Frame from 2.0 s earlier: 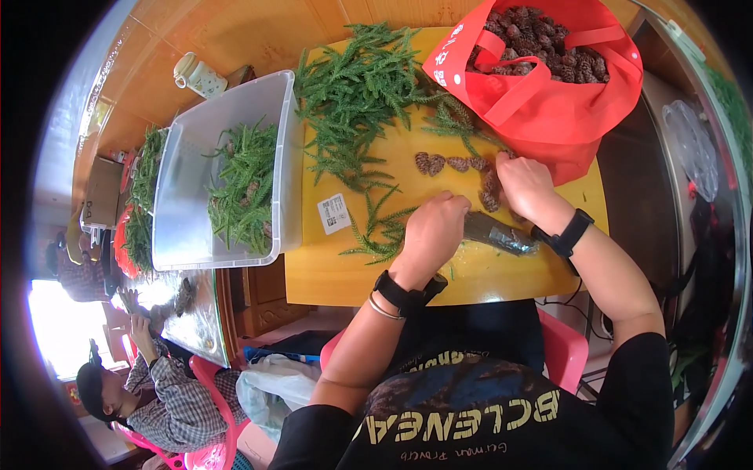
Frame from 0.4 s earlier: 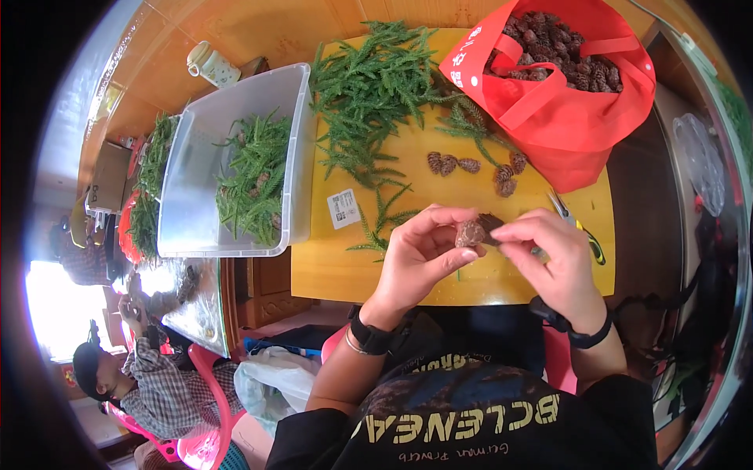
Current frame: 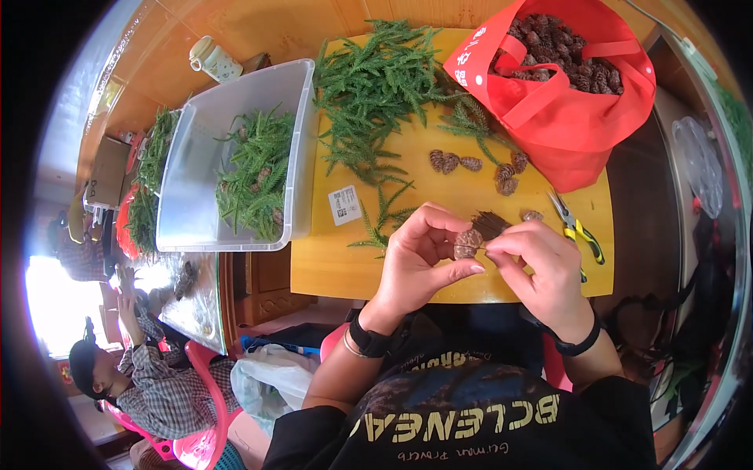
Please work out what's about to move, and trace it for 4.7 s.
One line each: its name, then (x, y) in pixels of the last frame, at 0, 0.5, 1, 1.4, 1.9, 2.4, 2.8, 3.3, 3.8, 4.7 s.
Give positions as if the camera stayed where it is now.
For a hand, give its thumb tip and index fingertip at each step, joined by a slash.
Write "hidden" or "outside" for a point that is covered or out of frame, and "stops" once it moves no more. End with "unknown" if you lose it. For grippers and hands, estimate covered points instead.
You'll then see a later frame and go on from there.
small brown pine cone: (467, 243) (473, 248) (475, 249) (465, 251) (466, 259) (469, 264) (456, 255) (462, 263) (472, 273) (466, 264)
thin brown wire: (482, 248) (458, 245) (456, 243) (482, 246) (484, 251) (481, 251) (479, 250) (473, 261) (476, 252) (479, 262)
left hand: (479, 270)/(461, 223) (479, 273)/(472, 234) (457, 254)/(473, 240) (441, 246)/(460, 235) (449, 253)/(465, 241) (471, 268)/(475, 260) (452, 249)/(461, 239) (448, 252)/(462, 241) (465, 264)/(479, 258) (455, 251)/(470, 248)
right hand: (497, 252)/(498, 246) (497, 249)/(502, 242) (493, 256)/(505, 246) (498, 247)/(501, 242) (497, 248)/(494, 240) (497, 271)/(466, 242) (499, 265)/(493, 219) (487, 264)/(458, 228) (484, 241)/(483, 241) (486, 267)/(464, 225)

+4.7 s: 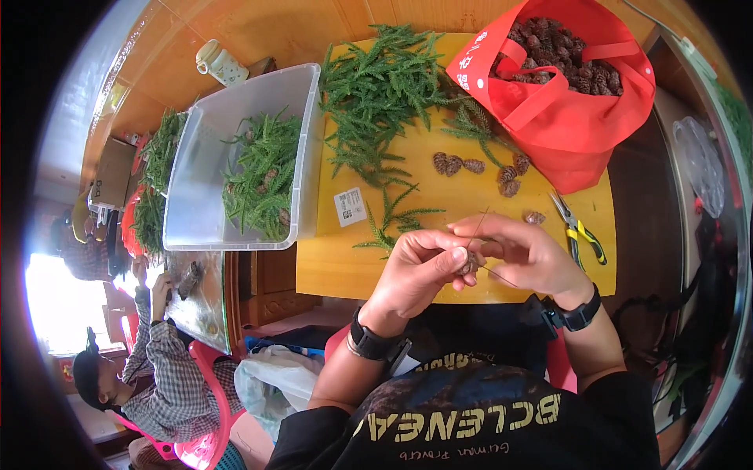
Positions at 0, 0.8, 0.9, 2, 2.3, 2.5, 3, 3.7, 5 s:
small brown pine cone: (468, 263) (478, 267) (479, 266) (470, 239) (460, 232) (455, 230) (457, 233) (459, 240) (461, 229)
thin brown wire: (481, 261) hidden hidden (479, 222) (466, 216) (462, 217) (465, 215) (470, 218) (478, 211)
yellow and black pliers: (574, 227) (574, 227) (574, 227) (574, 227) (573, 227) (576, 234) (534, 259) (524, 258) (525, 258)
left hand: (458, 250)/(472, 247) (469, 260)/(471, 255) (469, 259)/(471, 255) (462, 240)/(463, 225) (444, 230)/(454, 215) (435, 223)/(449, 212) (438, 225)/(450, 212) (438, 235)/(450, 218) (456, 233)/(457, 214)
right hand: (488, 265)/(466, 225) (491, 276)/(490, 259) (490, 272)/(490, 258) (541, 247)/(551, 217) (574, 255)/(586, 237) (590, 254)/(597, 247) (544, 280)/(552, 271) (536, 273)/(555, 272) (530, 276)/(539, 276)

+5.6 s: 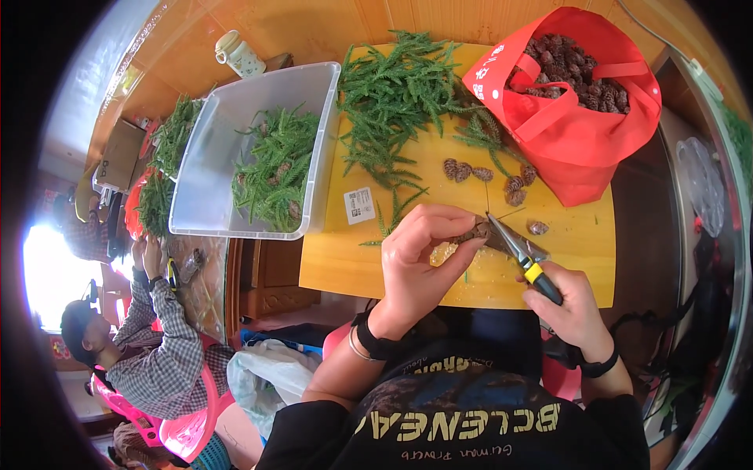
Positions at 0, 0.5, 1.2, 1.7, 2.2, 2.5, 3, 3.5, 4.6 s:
small brown pine cone: (475, 230) (461, 226) (491, 250) (505, 242) (480, 278) (483, 276) (506, 275) (526, 280) (527, 270)
thin brown wire: (488, 213) (475, 214) (505, 234) (523, 227) hidden hidden hidden hidden hidden
yellow and black pliers: (528, 266) (580, 243) (574, 237) stops
green fir sprig: (392, 214) (392, 214) (392, 214) (408, 217) (446, 218) (457, 221) (473, 246) (478, 278) (478, 247)
left hand: (472, 244)/(468, 228) (466, 238)/(455, 199) (483, 261)/(482, 241) (419, 243)/(410, 222) (437, 238)/(429, 205) (448, 242)/(439, 200) (465, 262)/(446, 186) (481, 289)/(494, 245) (463, 253)/(454, 239)
right hand: (531, 294)/(528, 285) (581, 265)/(593, 263) (500, 257)/(487, 230) (513, 248)/(501, 226) (481, 284)/(474, 257) (481, 287)/(474, 262) (506, 268)/(489, 260) (525, 272)/(506, 281) (526, 275)/(514, 259)

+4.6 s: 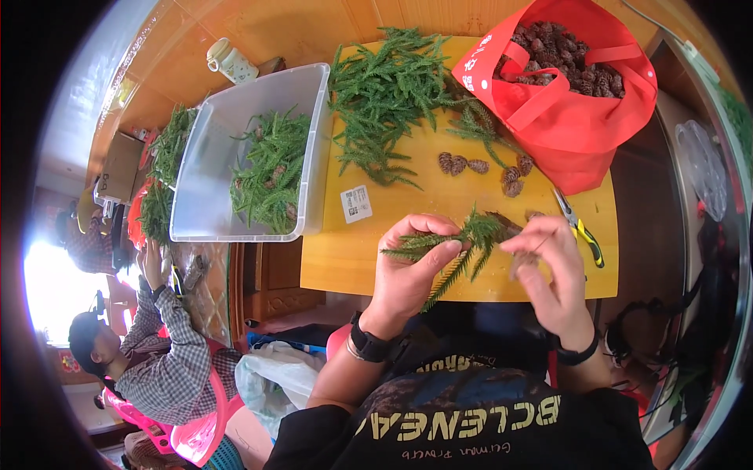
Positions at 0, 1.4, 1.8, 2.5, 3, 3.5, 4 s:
small brown pine cone: (524, 262) (488, 257) (488, 258) (483, 259) (477, 278) (479, 283) (482, 288)
green fir sprig: (466, 241) (472, 250) (471, 254) (471, 257) (469, 271) (469, 279) (466, 285)
left hand: (457, 248)/(447, 233) (467, 252)/(463, 239) (477, 265)/(464, 249) (477, 269)/(457, 256) (474, 284)/(458, 272) (469, 291)/(456, 276) (473, 293)/(465, 276)
right hand: (523, 267)/(510, 252) (483, 266)/(493, 242) (481, 268)/(492, 251) (480, 272)/(495, 260) (490, 279)/(482, 241) (491, 278)/(485, 252) (483, 282)/(472, 260)

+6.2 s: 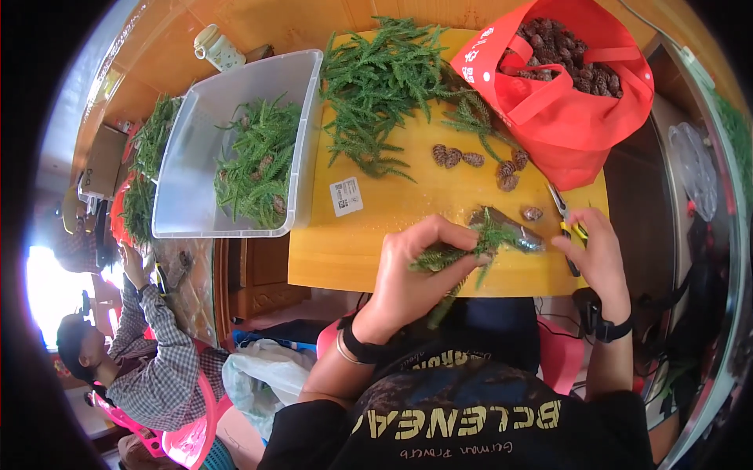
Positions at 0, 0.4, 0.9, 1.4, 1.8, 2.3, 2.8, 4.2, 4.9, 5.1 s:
small brown pine cone: hidden (473, 275) (463, 317) (459, 329) (460, 332) hidden hidden (456, 321) (468, 297) (472, 289)
thin brown wire: hidden hidden (485, 272) (488, 288) (488, 291) hidden hidden (480, 278) hidden hidden
yellow and black pliers: (567, 223) (579, 229) (561, 279) (552, 284) (551, 286) (547, 255) (545, 258) (554, 275) (551, 258) (552, 261)
green fir sprig: (473, 249) (463, 262) (465, 301) (460, 311) (460, 313) (447, 254) (450, 233) (455, 301) (456, 240) (459, 271)
left hand: (476, 259)/(466, 246) (467, 272)/(447, 249) (456, 312)/(455, 281) (452, 327)/(458, 293) (455, 329)/(458, 295) (469, 266)/(455, 252) (462, 244)/(452, 234) (456, 311)/(451, 279) (461, 252)/(452, 241) (472, 289)/(455, 265)
right hand: (552, 248)/(561, 225) (590, 258)/(595, 253) (576, 313)/(596, 296) (568, 305)/(580, 294) (566, 302)/(575, 294) (565, 281)/(584, 283) (556, 300)/(573, 295) (565, 299)/(578, 290) (576, 299)/(596, 286) (573, 300)/(588, 282)

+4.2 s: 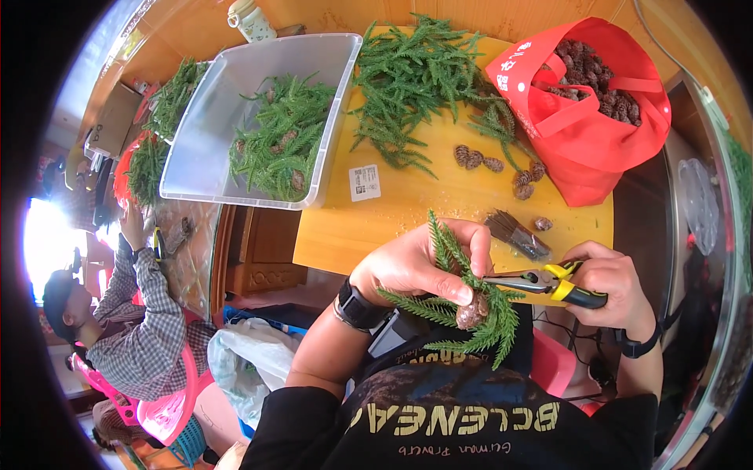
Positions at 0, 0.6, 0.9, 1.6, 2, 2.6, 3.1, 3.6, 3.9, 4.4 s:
small brown pine cone: (472, 311) (483, 291) (487, 283) (485, 285) (481, 277) (472, 321) (472, 321) (472, 321) (473, 315) (475, 304)
yellow and black pliers: (558, 283) (556, 267) (558, 270) (560, 277) (553, 266) (550, 286) (550, 261) (549, 283) (547, 264) (547, 277)
green fir sprig: (473, 291) (474, 235) (476, 265) (476, 270) (470, 260) (474, 299) (460, 249) (471, 300) (458, 244) (472, 286)
left hand: (475, 301)/(469, 271) (477, 248)/(471, 236) (486, 284)/(473, 259) (487, 293)/(472, 268) (481, 280)/(468, 254) (471, 316)/(465, 283) (479, 265)/(465, 250) (471, 318)/(465, 281) (477, 269)/(466, 253) (475, 300)/(465, 267)
right hand: (568, 305)/(582, 297) (577, 307)/(597, 296) (575, 307)/(591, 291) (574, 308)/(588, 300) (568, 306)/(587, 292) (569, 315)/(587, 301) (568, 303)/(594, 291) (562, 312)/(588, 296) (568, 307)/(595, 300) (563, 312)/(587, 297)

